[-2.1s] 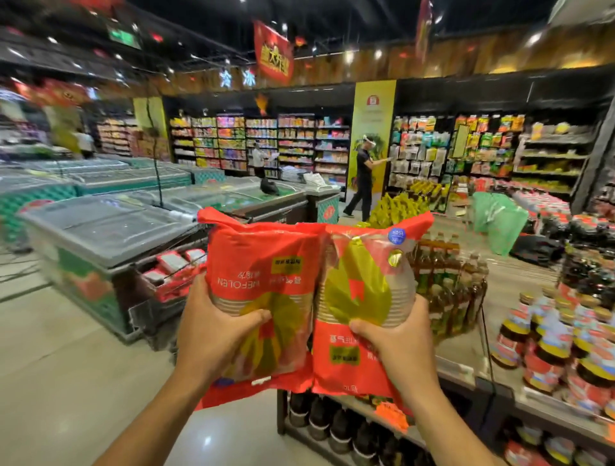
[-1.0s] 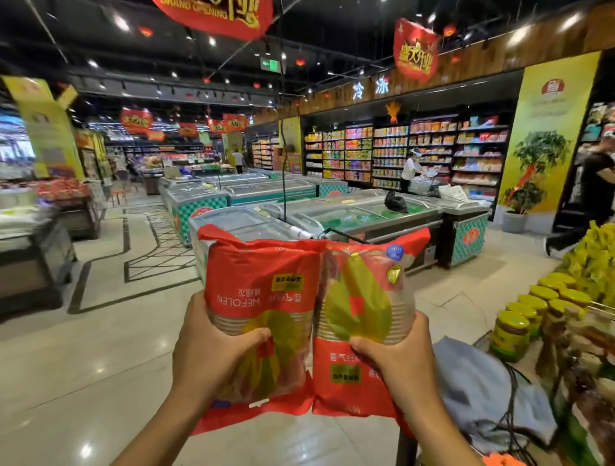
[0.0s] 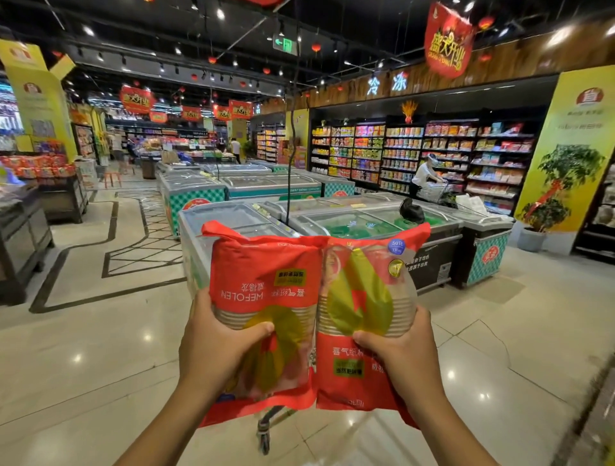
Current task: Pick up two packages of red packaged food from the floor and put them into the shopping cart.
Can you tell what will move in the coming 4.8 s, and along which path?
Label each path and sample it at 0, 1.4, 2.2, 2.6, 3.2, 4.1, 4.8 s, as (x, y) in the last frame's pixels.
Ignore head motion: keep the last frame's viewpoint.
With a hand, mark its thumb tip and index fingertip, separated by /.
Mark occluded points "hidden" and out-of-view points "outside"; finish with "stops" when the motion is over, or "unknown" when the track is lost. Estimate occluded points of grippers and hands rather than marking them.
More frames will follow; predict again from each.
red package with gold leaf design: (263, 322) (301, 228) (285, 269) (288, 290) (295, 288) (300, 248) hidden
red package with gold leaf design: (367, 322) (357, 238) (325, 263) (317, 284) (316, 290) (315, 246) hidden
left hand: (278, 325)/(231, 286) (296, 242)/(277, 231) (287, 270)/(273, 274) (290, 289)/(277, 296) (295, 287)/(278, 291) (252, 243)/(233, 237) (191, 283)/(156, 278)
right hand: (350, 336)/(390, 306) (351, 242)/(365, 236) (322, 264)/(331, 261) (315, 283)/(324, 286) (317, 287)/(322, 287) (254, 245)/(248, 233) (188, 276)/(166, 255)

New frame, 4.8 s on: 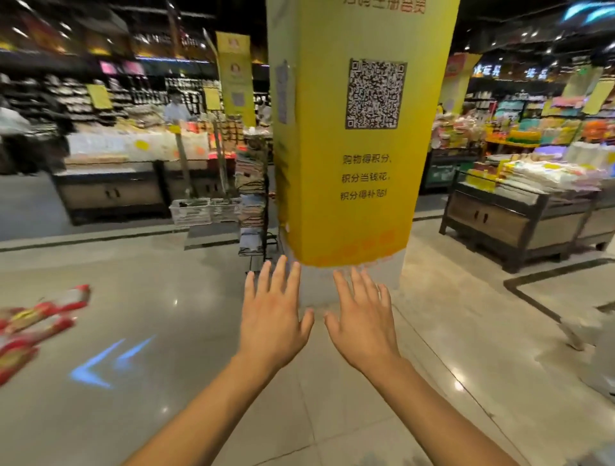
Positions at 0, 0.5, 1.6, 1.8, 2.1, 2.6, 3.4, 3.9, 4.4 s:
left hand: (311, 310)/(290, 268) (169, 370)/(125, 332) outside outside outside outside outside outside outside
right hand: (325, 302)/(338, 262) (210, 346)/(216, 299) outside outside outside outside outside outside outside

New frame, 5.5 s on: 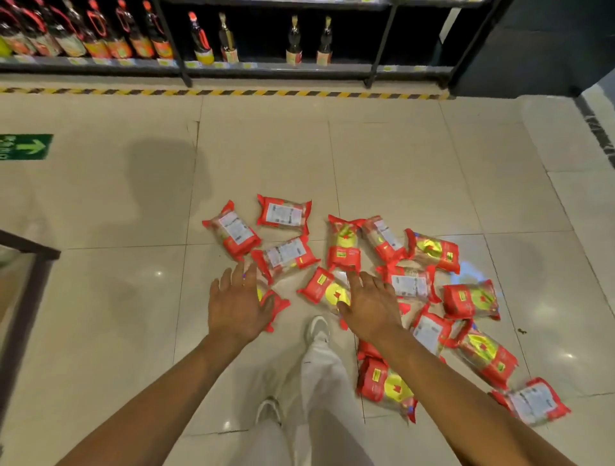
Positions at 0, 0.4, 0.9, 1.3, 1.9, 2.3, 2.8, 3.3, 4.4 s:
red package with gold leaf design: (266, 303) (266, 303) (257, 300) (257, 300) (205, 229) outside hidden hidden hidden
red package with gold leaf design: (330, 292) (330, 292) (320, 288) (315, 287) (280, 212) outside hidden hidden hidden
left hand: (272, 290)/(249, 261) (271, 289)/(255, 277) (264, 296)/(244, 308) (267, 294)/(254, 303) (216, 232)/(174, 234) outside unknown
right hand: (339, 300)/(348, 268) (324, 286)/(330, 268) (315, 290)/(326, 270) (316, 286)/(325, 276) (265, 197)/(293, 181) outside unknown

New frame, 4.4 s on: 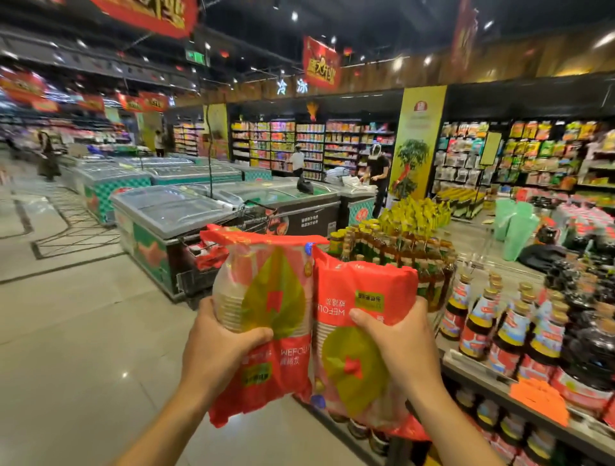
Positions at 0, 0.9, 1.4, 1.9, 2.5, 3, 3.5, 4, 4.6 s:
red package with gold leaf design: (263, 322) (194, 263) (212, 227) (203, 216) (193, 200) (206, 193) (214, 190) (206, 190) (199, 203)
red package with gold leaf design: (363, 341) (260, 261) (259, 226) (244, 213) (225, 200) (234, 194) (239, 189) (237, 187) (236, 192)
left hand: (281, 331)/(239, 302) (207, 259)/(174, 252) (222, 223)/(195, 217) (211, 212)/(189, 209) (197, 197)/(181, 195) (212, 190)/(198, 188) (219, 186)/(206, 186) (210, 187)/(199, 187) (202, 198)/(191, 199)
right hand: (350, 313)/(393, 299) (248, 244)/(277, 242) (253, 216)/(273, 213) (238, 202)/(256, 203) (220, 192)/(237, 190) (230, 189)/(243, 189) (236, 185)/(247, 185) (235, 183)/(243, 181) (233, 188)/(242, 187)

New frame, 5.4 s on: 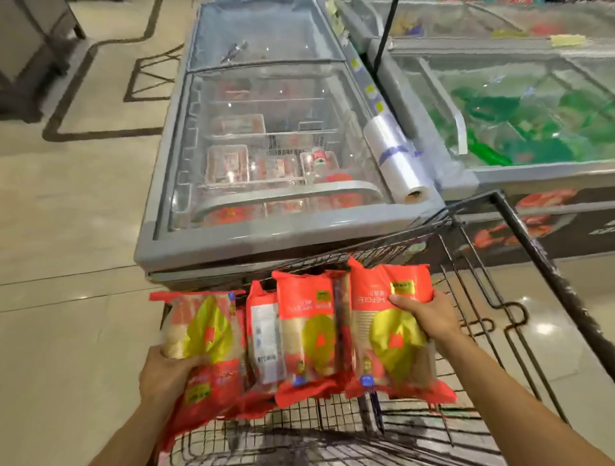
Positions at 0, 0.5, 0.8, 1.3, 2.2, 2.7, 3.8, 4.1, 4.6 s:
red package with gold leaf design: (205, 357) (218, 351) (223, 357) (223, 357) hidden hidden hidden hidden hidden
red package with gold leaf design: (392, 329) (384, 319) (384, 337) (384, 337) hidden hidden hidden hidden hidden
left hand: (214, 357)/(181, 353) (217, 345)/(187, 341) (232, 317)/(208, 301) outside unknown
right hand: (386, 302)/(404, 297) (388, 286)/(405, 282) (338, 284)/(351, 262) outside/(50, 236) unknown

